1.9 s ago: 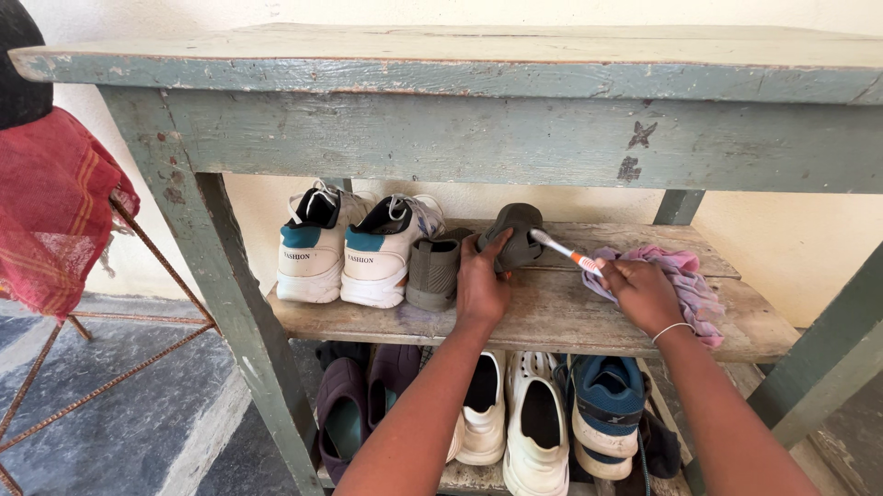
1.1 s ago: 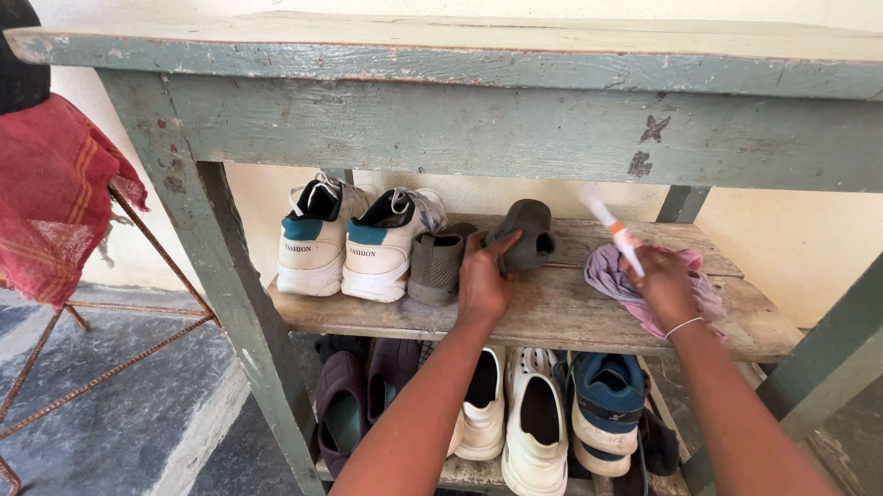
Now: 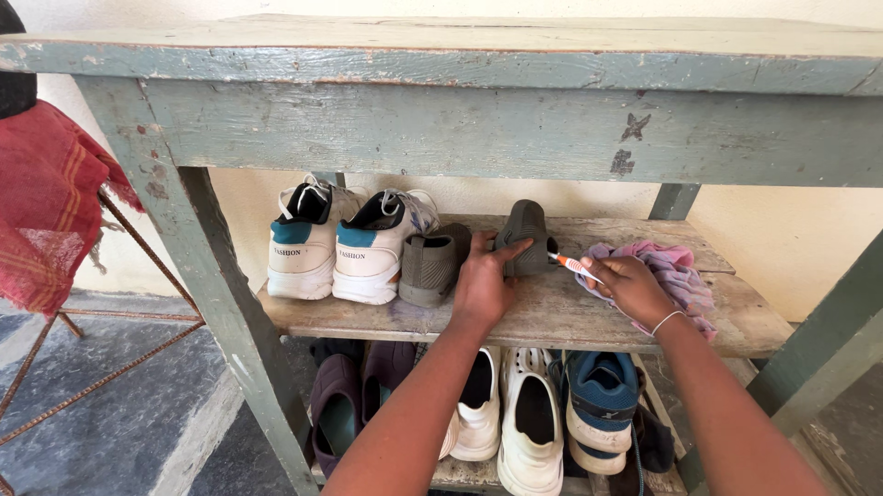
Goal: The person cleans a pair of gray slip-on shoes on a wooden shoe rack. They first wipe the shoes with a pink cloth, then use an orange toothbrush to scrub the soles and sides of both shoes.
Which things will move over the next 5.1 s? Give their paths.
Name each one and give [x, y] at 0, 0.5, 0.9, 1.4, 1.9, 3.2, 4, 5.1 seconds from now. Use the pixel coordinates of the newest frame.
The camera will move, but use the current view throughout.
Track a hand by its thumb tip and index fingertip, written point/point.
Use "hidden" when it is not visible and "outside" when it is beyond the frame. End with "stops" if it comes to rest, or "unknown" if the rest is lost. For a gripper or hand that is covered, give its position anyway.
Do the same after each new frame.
gray slip-on shoe: [524, 237] [535, 240] [533, 239] [535, 249] [516, 245] [506, 228] [533, 248] [494, 224]
orange and white toothbrush: [571, 265] [582, 253] [571, 271] [568, 283] [569, 272] [570, 254] [578, 282] [567, 265]
left hand: [512, 286]/[529, 237] [520, 292]/[537, 246] [519, 287]/[526, 231] [491, 285]/[518, 226] [488, 277]/[525, 230] [528, 254]/[500, 199] [529, 286]/[566, 256] [502, 247]/[490, 196]
right hand: [585, 260]/[593, 293] [595, 252]/[600, 284] [584, 276]/[580, 291] [570, 299]/[568, 277] [581, 284]/[578, 269] [592, 274]/[579, 249] [583, 291]/[576, 277] [595, 280]/[598, 271]

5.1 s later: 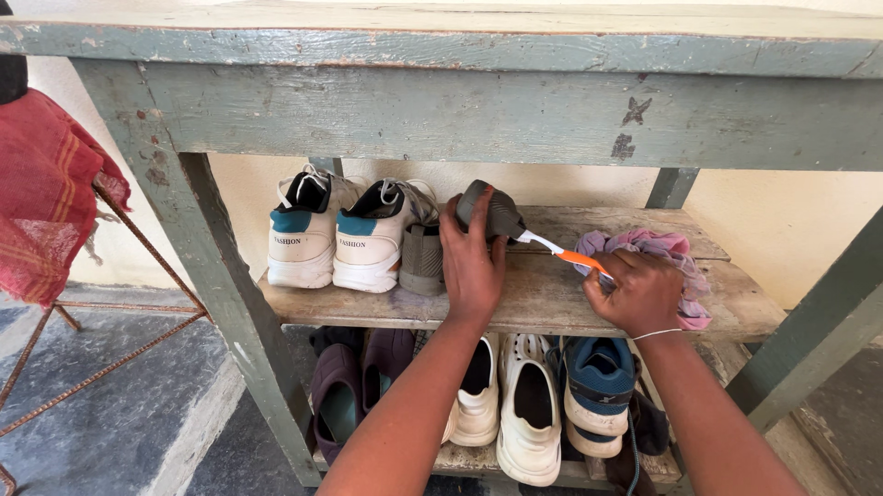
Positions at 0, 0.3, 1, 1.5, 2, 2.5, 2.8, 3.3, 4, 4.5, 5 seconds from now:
gray slip-on shoe: [493, 214] [525, 225] [493, 222] [496, 222] [514, 224] [523, 228] [506, 216] [497, 212] [509, 219] [525, 224] [522, 221]
orange and white toothbrush: [566, 255] [573, 255] [558, 273] [553, 249] [559, 252] [567, 257] [577, 250] [586, 232] [591, 242] [567, 246] [587, 258]
left hand: [500, 237]/[489, 185] [515, 266]/[554, 226] [483, 251]/[497, 202] [488, 255]/[505, 202] [512, 264]/[526, 226] [520, 265]/[537, 235] [482, 257]/[503, 211] [493, 246]/[483, 199] [486, 273]/[499, 205] [484, 279]/[528, 222] [478, 282]/[509, 218]
right hand: [593, 269]/[596, 260] [586, 266]/[579, 252] [587, 276]/[589, 270] [580, 263]/[572, 246] [581, 266]/[570, 248] [587, 267]/[573, 255] [611, 256]/[611, 255] [603, 249]/[617, 249] [615, 255]/[613, 242] [590, 257]/[580, 248] [609, 261]/[614, 258]

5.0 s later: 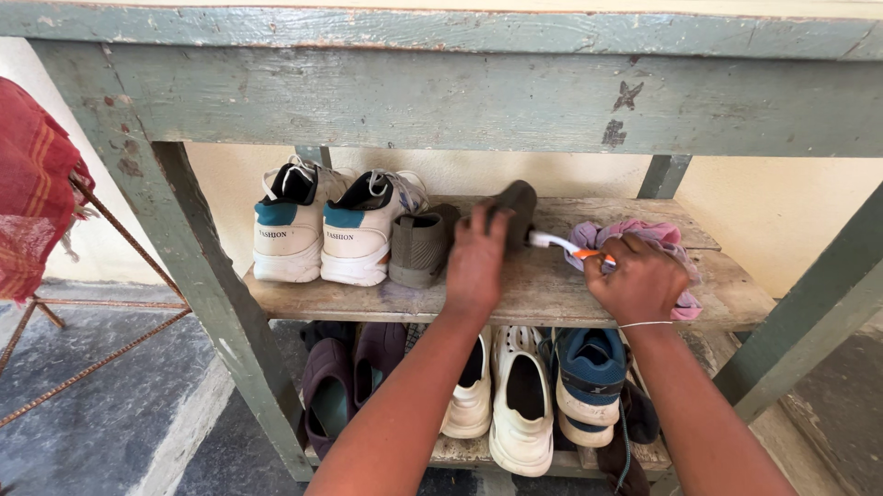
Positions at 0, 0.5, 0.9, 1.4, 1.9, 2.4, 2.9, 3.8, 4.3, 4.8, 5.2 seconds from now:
gray slip-on shoe: [512, 215] [496, 209] [489, 209] [485, 206] [481, 207] [486, 218] [497, 219] [501, 214] [522, 211] [512, 209] [506, 209]
orange and white toothbrush: [578, 252] [584, 228] [568, 229] [579, 236] [575, 204] [561, 214] [561, 214] [553, 219] [560, 212] [554, 217] [557, 220]
left hand: [468, 276]/[500, 212] [483, 242]/[480, 195] [493, 234]/[488, 207] [493, 239]/[490, 199] [502, 254]/[505, 202] [504, 254]/[480, 215] [505, 247]/[469, 219] [507, 250]/[475, 227] [507, 265]/[510, 242] [495, 259]/[498, 236] [500, 257]/[491, 229]
right hand: [600, 254]/[605, 251] [612, 238]/[611, 235] [593, 248]/[587, 228] [604, 245]/[608, 249] [580, 217]/[591, 220] [579, 237]/[582, 232] [574, 236]/[582, 234] [569, 241]/[571, 228] [573, 228]/[580, 218] [575, 236]/[576, 219] [578, 238]/[576, 219]

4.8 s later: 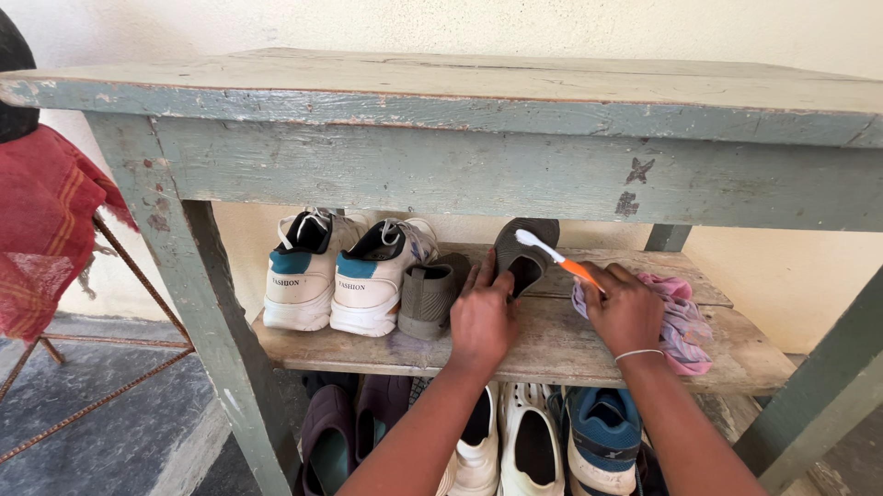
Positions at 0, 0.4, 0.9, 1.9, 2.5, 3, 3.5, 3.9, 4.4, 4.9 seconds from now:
gray slip-on shoe: [523, 255] [517, 255] [515, 254] [556, 287] [516, 281] [513, 286] [520, 280] [521, 279] [520, 281] [514, 279]
orange and white toothbrush: [564, 263] [567, 267] [584, 263] [589, 260] [576, 263] [558, 280] [579, 277] [580, 272] [578, 275] [561, 277]
left hand: [506, 304]/[509, 281] [510, 302]/[503, 274] [509, 303]/[500, 270] [563, 327]/[536, 257] [506, 313]/[495, 254] [516, 313]/[488, 241] [520, 315]/[500, 255] [544, 319]/[485, 237] [527, 297]/[465, 241] [506, 323]/[526, 243]
right hand: [586, 283]/[587, 266] [588, 286]/[586, 267] [601, 285]/[603, 269] [604, 284]/[607, 270] [591, 283]/[589, 257] [575, 297]/[570, 277] [597, 299]/[600, 284] [598, 302]/[599, 284] [597, 300]/[595, 282] [577, 291]/[573, 275]

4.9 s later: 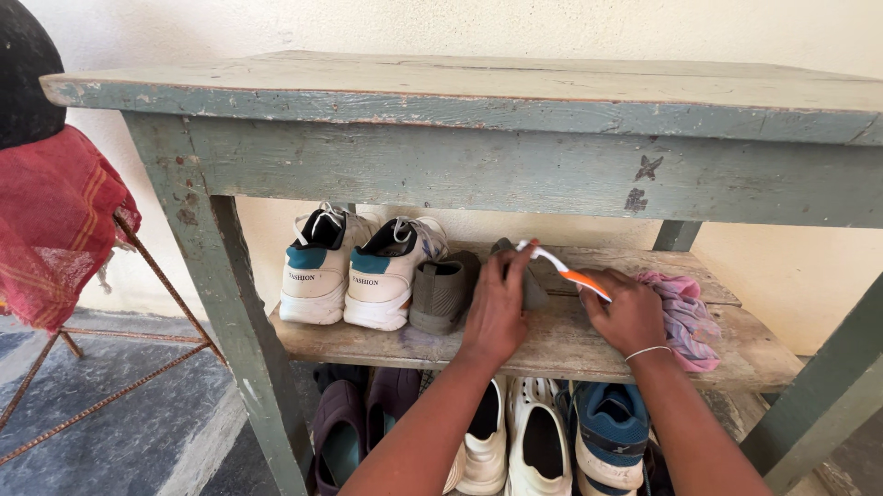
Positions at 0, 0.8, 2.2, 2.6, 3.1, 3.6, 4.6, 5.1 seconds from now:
gray slip-on shoe: [521, 276] [525, 261] [537, 266] [538, 268] [543, 269] [516, 263] [511, 266] [520, 262]
orange and white toothbrush: [568, 274] [591, 266] [591, 269] [582, 263] [597, 268] [599, 260] [570, 276] [589, 270]
left hand: [513, 319]/[533, 240] [522, 294]/[499, 245] [524, 314]/[523, 252] [537, 307]/[517, 248] [542, 305]/[510, 250] [514, 274]/[480, 250] [519, 278]/[484, 256] [527, 287]/[496, 245]
right hand: [584, 288]/[580, 272] [605, 290]/[613, 286] [607, 292]/[613, 288] [594, 284]/[602, 281] [605, 286]/[615, 286] [604, 281]/[618, 282] [577, 287]/[591, 289] [593, 277]/[607, 285]

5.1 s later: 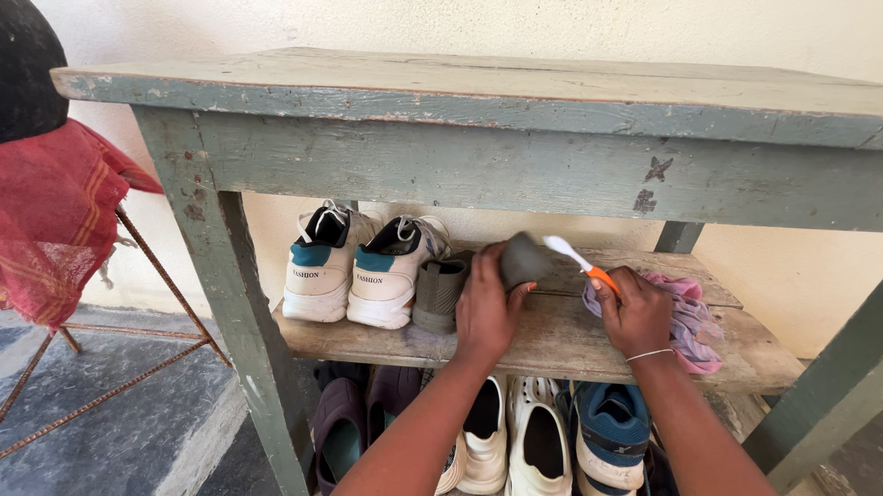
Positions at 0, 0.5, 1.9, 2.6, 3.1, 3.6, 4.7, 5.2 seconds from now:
gray slip-on shoe: [521, 262] [536, 278] [512, 252] [499, 250] [518, 252] [513, 253] [538, 264] [526, 254]
orange and white toothbrush: [590, 270] [590, 273] [571, 279] [569, 280] [581, 264] [591, 253] [571, 256] [595, 246]
left hand: [529, 287]/[498, 245] [515, 307]/[539, 280] [531, 320]/[532, 321] [522, 317]/[525, 318] [532, 326]/[537, 327] [525, 324]/[538, 322] [519, 328]/[535, 327] [514, 320]/[529, 314]
right hand: [594, 278]/[608, 286] [593, 279]/[605, 287] [579, 285]/[588, 286] [572, 287]/[584, 288] [590, 275]/[604, 278] [601, 273]/[608, 250] [595, 276]/[590, 259] [612, 263]/[613, 249]

